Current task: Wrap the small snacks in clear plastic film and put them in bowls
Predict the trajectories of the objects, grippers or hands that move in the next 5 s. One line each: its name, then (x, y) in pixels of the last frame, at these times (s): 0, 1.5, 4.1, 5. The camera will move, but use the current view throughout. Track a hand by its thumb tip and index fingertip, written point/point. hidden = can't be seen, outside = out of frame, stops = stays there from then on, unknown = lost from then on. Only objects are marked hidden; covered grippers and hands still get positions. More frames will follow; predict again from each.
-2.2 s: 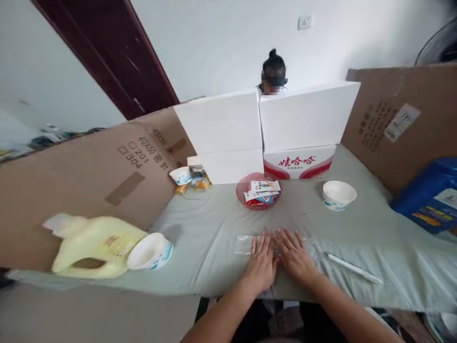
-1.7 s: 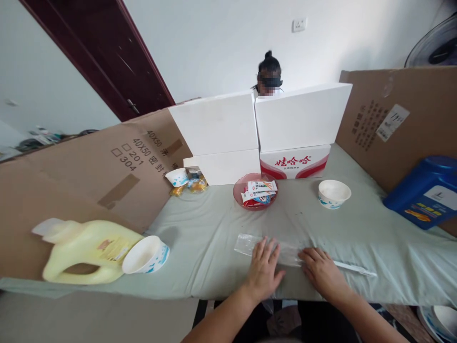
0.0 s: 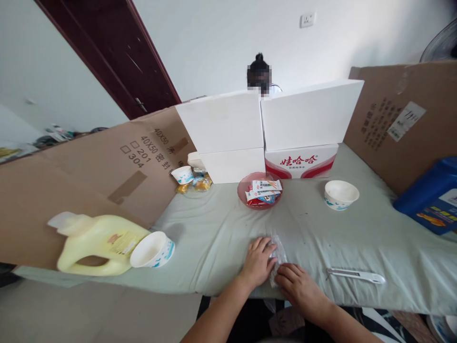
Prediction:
clear plastic film: (278, 259) (269, 242) hidden hidden
clear plastic film: hidden hidden (229, 215) (274, 244)
yellow snack packet: (203, 185) (203, 185) (229, 218) (265, 247)
white utility knife: (356, 274) (356, 274) (345, 263) (365, 278)
left hand: (275, 258)/(278, 246) (265, 253)/(270, 250) (228, 226)/(229, 216) (293, 248)/(295, 250)
right hand: (282, 287)/(274, 281) (269, 263)/(263, 241) (335, 279)/(330, 261) (337, 273)/(332, 265)

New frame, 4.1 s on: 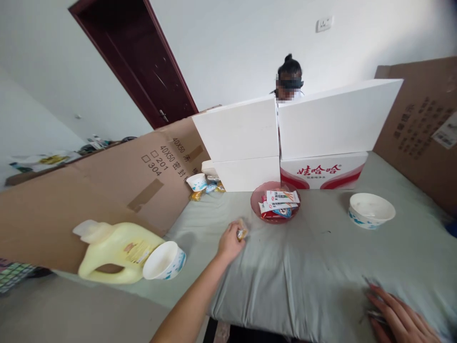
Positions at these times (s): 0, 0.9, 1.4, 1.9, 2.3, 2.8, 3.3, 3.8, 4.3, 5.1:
clear plastic film: (242, 229) (294, 269) (286, 275) (294, 279) (296, 282) (277, 283) (282, 261) (280, 267) (293, 283) (296, 283)
yellow snack packet: (242, 233) (284, 275) (289, 279) (293, 281) (296, 285) (296, 285) (298, 281) (302, 281) (287, 265) (262, 198)
white utility knife: (389, 307) (420, 334) (337, 299) (363, 306) (416, 317) (409, 312) stops
left hand: (240, 241)/(242, 230) (316, 277)/(320, 279) (280, 277)/(280, 277) (296, 289)/(286, 276) (263, 275)/(260, 274) (301, 329)/(310, 328) (291, 288)/(295, 292) (293, 293)/(301, 286) (274, 264)/(280, 249) (278, 294)/(280, 281)
right hand: (373, 323)/(364, 297) (377, 318)/(369, 305) (314, 287)/(307, 281) (335, 290)/(322, 288) (363, 282)/(355, 274) (321, 264)/(318, 267) (319, 266)/(308, 262) (310, 269)/(305, 265) (309, 321)/(301, 269) (320, 313)/(311, 278)

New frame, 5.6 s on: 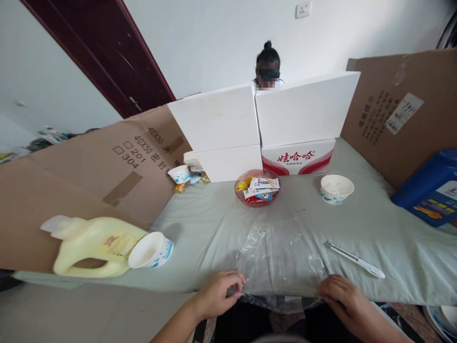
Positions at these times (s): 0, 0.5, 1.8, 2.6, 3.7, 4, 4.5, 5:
clear plastic film: (278, 265) (270, 266) (262, 263) (277, 272) (285, 260) (282, 257) (278, 239) (275, 246)
left hand: (238, 292)/(242, 295) (238, 262)/(239, 264) (240, 260)/(235, 240) (242, 287)/(248, 293) (279, 264)/(281, 253) (263, 260)/(262, 240) (248, 234)/(250, 228) (307, 282)/(294, 248)
right hand: (324, 296)/(319, 300) (299, 240)/(296, 239) (281, 261)/(280, 239) (318, 295)/(310, 292) (297, 260)/(292, 247) (306, 261)/(300, 245) (308, 236)/(302, 230) (298, 253)/(301, 252)

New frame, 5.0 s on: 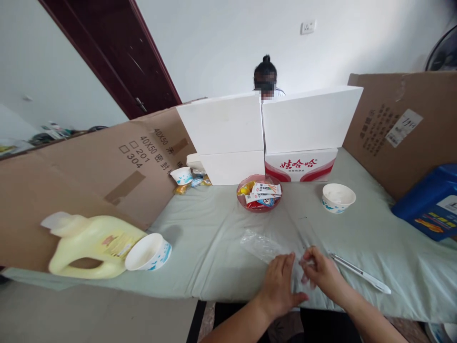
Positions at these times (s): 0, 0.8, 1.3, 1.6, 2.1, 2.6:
clear plastic film: (275, 253) (281, 249) (279, 249) (281, 252) (277, 238) (273, 236)
left hand: (307, 293)/(294, 257) (276, 237)/(275, 240) (271, 233)/(268, 231) (283, 247)/(286, 243) (276, 243)/(280, 225) (269, 235)/(274, 230)
right hand: (299, 262)/(302, 260) (301, 266)/(288, 245) (286, 278)/(277, 268) (285, 277)/(278, 268) (279, 249)/(275, 250) (274, 230)/(275, 231)

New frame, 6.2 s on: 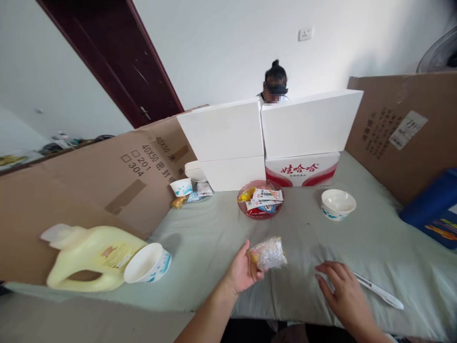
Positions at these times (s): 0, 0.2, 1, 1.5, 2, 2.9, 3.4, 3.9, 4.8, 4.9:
clear plastic film: (270, 253) (280, 266) (282, 265) (270, 262) (280, 269) (276, 282) (276, 277) (285, 272) (278, 265) (276, 267)
yellow snack packet: (266, 255) (276, 264) (279, 264) (281, 266) (278, 268) (289, 275) (289, 273) (292, 255) (270, 213) (265, 204)
white utility knife: (375, 289) (363, 283) (327, 287) (364, 289) stops
left hand: (255, 244)/(264, 251) (277, 262)/(272, 257) (275, 274)/(273, 265) (233, 273)/(230, 270) (257, 276)/(259, 271) outside (282, 290)/(293, 282) (287, 294)/(297, 277) (267, 219)/(269, 208) (262, 212)/(263, 200)
right hand: (318, 277)/(316, 271) (355, 280)/(352, 269) (317, 279)/(305, 273) (309, 269)/(303, 260) (307, 264)/(303, 267) (316, 267)/(308, 262) (315, 321)/(306, 320) (310, 273)/(307, 249) (291, 258)/(290, 243) (292, 258)/(290, 246)

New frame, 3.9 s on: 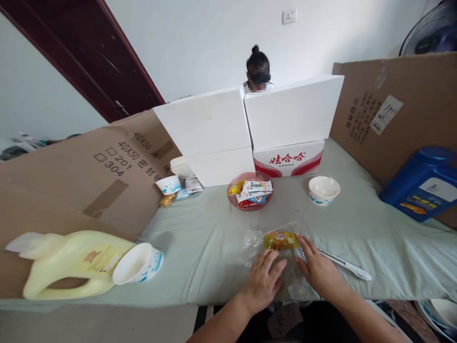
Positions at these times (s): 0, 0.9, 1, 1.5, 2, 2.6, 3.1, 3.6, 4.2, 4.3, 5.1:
clear plastic film: (275, 257) (269, 252) (267, 254) (269, 257) (272, 264) (273, 249) (272, 243) (273, 242) (272, 248) (272, 250) (271, 253)
yellow snack packet: (281, 241) (258, 204) (254, 195) (251, 198) stops
left hand: (277, 276)/(286, 261) (255, 209)/(258, 198) (251, 203)/(251, 191) (254, 294)/(254, 270) (245, 289)/(249, 295) (252, 240)/(253, 240) (280, 261)/(282, 250) (285, 274)/(287, 246) (238, 260)/(246, 261) (237, 263)/(244, 264) (243, 247)/(244, 240)
right hand: (298, 256)/(295, 234) (281, 244)/(279, 231) (281, 244)/(279, 233) (288, 252)/(283, 242) (305, 299)/(296, 273) (298, 250)/(302, 231) (301, 249)/(298, 235) (284, 256)/(281, 236) (307, 270)/(299, 264) (307, 271)/(300, 268) (297, 243)/(295, 235)

